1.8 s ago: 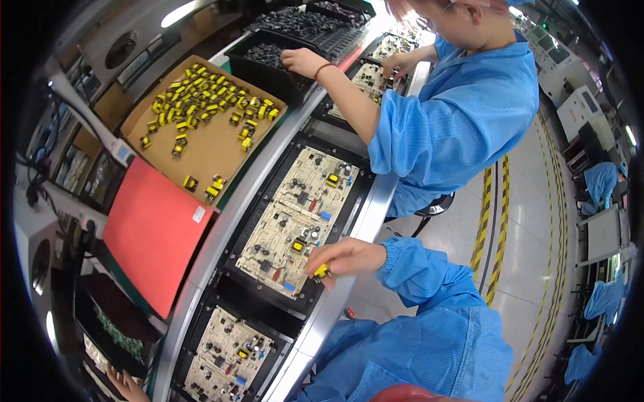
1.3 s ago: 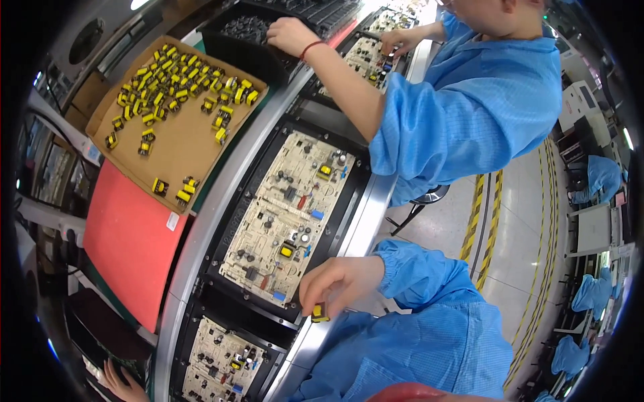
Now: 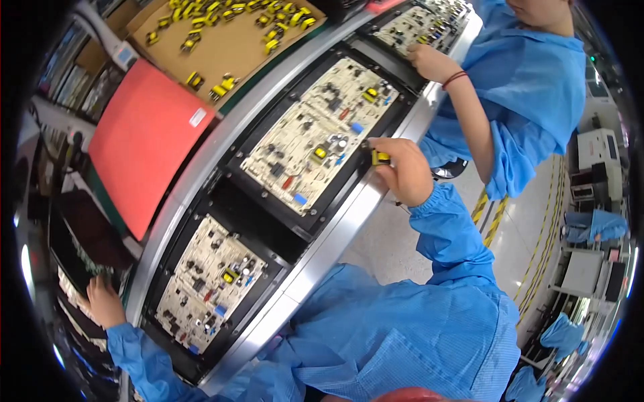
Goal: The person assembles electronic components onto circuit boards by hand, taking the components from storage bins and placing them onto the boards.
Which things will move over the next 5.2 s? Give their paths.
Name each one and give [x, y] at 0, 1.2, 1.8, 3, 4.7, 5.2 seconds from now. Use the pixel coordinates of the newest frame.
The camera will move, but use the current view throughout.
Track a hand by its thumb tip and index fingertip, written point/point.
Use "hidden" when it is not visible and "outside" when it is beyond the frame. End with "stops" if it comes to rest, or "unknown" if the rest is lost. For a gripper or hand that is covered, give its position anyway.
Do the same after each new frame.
yellow and black transformer: [380, 158] [256, 294] [228, 326] [190, 335] [201, 328] [201, 328]
left hand: [105, 284]/[100, 276] [95, 268]/[92, 271] [89, 329]/[71, 320] outside/[198, 386] [166, 387]/[163, 386] [168, 389]/[165, 387]
right hand: [378, 166]/[374, 146] [259, 288]/[237, 285] [233, 329]/[212, 312] [194, 329]/[186, 334] [215, 330]/[195, 342] [217, 334]/[199, 346]

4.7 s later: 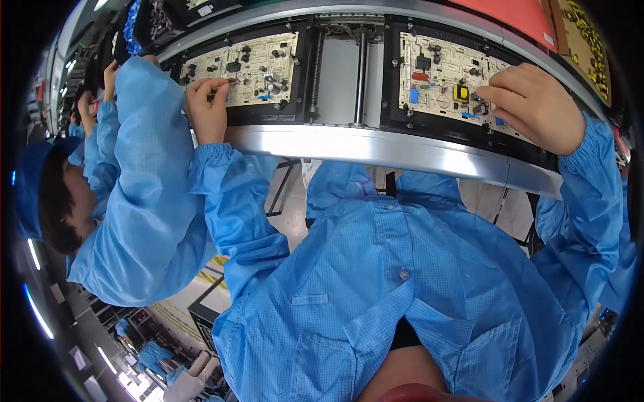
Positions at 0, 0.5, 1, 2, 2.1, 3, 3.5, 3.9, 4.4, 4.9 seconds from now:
yellow and black transformer: hidden hidden hidden [552, 43] [553, 43] [505, 34] [458, 50] [472, 51] [339, 42] [267, 61]
small white plastic connector: hidden hidden hidden hidden hidden [217, 51] [227, 61] [227, 60] stops
left hand: [222, 87]/[219, 84] [225, 88]/[226, 83] [225, 86]/[225, 82] outside outside [217, 58]/[214, 49] [226, 62]/[221, 59] [233, 63]/[229, 59] [235, 61]/[231, 58] [230, 58]/[227, 52]
right hand: [508, 113]/[489, 91] [505, 116]/[487, 97] [537, 46]/[526, 26] [560, 44]/[562, 41] [554, 48]/[554, 45] [524, 38]/[501, 20] [476, 55]/[452, 43] [489, 53]/[472, 45] [359, 57]/[347, 42] [289, 55]/[282, 54]

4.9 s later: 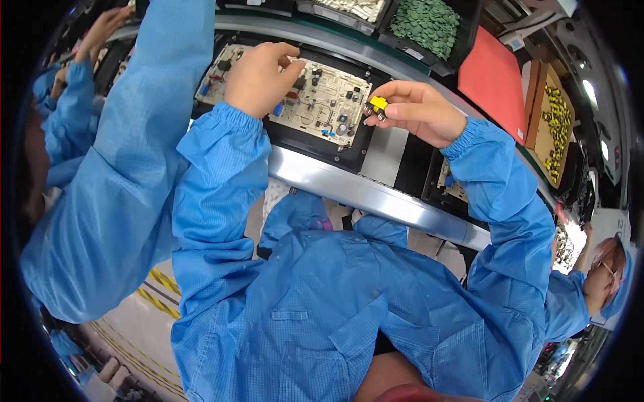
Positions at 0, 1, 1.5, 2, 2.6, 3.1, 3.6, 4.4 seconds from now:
yellow and black transformer: [376, 107] [336, 94] [331, 91] [341, 110] [342, 113] [343, 112] [352, 121] [352, 121]
left hand: [297, 66]/[290, 55] [328, 109]/[321, 83] [278, 73]/[287, 60] [271, 76]/[278, 61] [276, 72]/[281, 57] [279, 80]/[296, 40] outside outside
right hand: [387, 108]/[370, 99] [339, 93]/[330, 78] [339, 93]/[324, 84] [346, 113]/[333, 105] [347, 116]/[337, 109] [349, 110]/[337, 104] [432, 37]/[429, 30] [404, 24]/[402, 24]

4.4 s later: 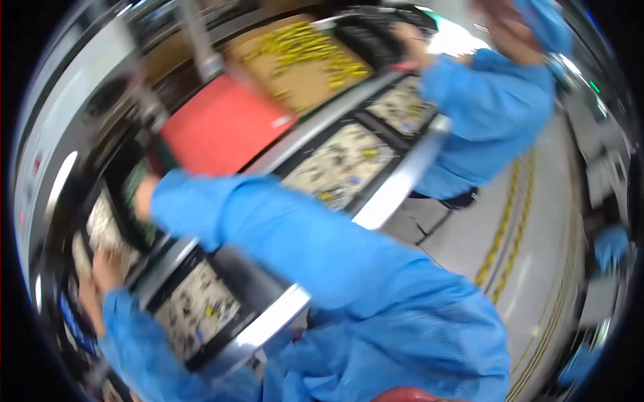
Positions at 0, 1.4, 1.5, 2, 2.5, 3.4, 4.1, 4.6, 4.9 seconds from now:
small white plastic connector: hidden [127, 286] [150, 327] [198, 356] [199, 360] [194, 356] [194, 356] [180, 353] [158, 317]
left hand: [113, 254]/[111, 252] [130, 292]/[126, 284] [152, 332]/[146, 324] [202, 360]/[198, 358] [200, 363]/[196, 362] [195, 360]/[193, 357] [195, 360]/[192, 359] [180, 358]/[177, 356] [160, 321]/[157, 320]
right hand: [150, 210]/[151, 209] [152, 176]/[153, 173] [144, 205]/[146, 202] [146, 261]/[145, 255] [188, 335]/[183, 333] [185, 335]/[173, 328] [186, 339]/[171, 329] [178, 325]/[170, 322] [152, 292]/[147, 274]

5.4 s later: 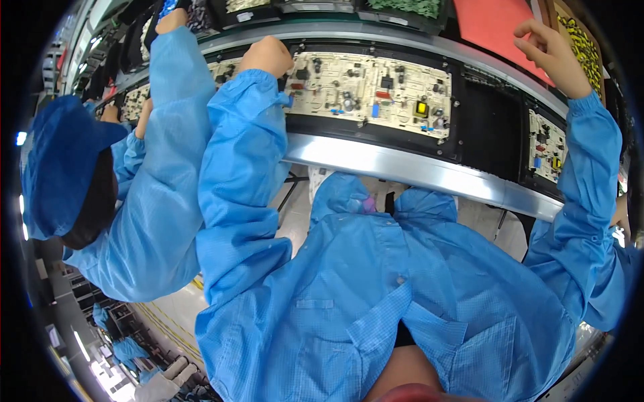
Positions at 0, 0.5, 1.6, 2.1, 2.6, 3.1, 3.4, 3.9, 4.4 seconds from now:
yellow and black transformer: hidden hidden [558, 67] [568, 61] [530, 56] [471, 52] [393, 62] [327, 74] [334, 86]
small white plastic connector: hidden hidden hidden hidden hidden hidden [295, 22] [278, 93] [273, 94]
left hand: [287, 62]/[283, 58] [281, 65]/[275, 62] outside outside outside outside [296, 32]/[288, 25] [284, 97]/[276, 92] [278, 99]/[271, 93]
right hand: [517, 43]/[518, 37] [541, 52]/[544, 52] [556, 72]/[554, 71] [575, 69]/[567, 54] [543, 62]/[519, 33] [487, 48]/[468, 30] [403, 59]/[383, 52] [330, 74]/[324, 71] [341, 89]/[341, 78]

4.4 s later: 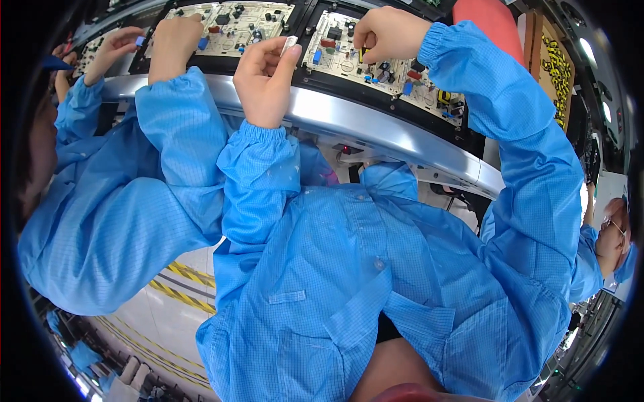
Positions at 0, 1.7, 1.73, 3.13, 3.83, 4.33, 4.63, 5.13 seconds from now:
yellow and black transformer: [362, 52] [375, 62] [375, 62] [375, 62] [375, 62] [375, 62] [375, 62] hidden
small white plastic connector: [290, 44] [292, 27] [294, 21] hidden hidden hidden hidden hidden
left hand: [296, 50]/[287, 43] [285, 28]/[285, 23] [284, 21]/[282, 17] [200, 23]/[188, 17] [203, 21]/[189, 16] outside [334, 31]/[326, 29] [326, 97]/[323, 95]
right hand: [368, 57]/[367, 47] outside outside outside outside outside outside [240, 32]/[243, 27]

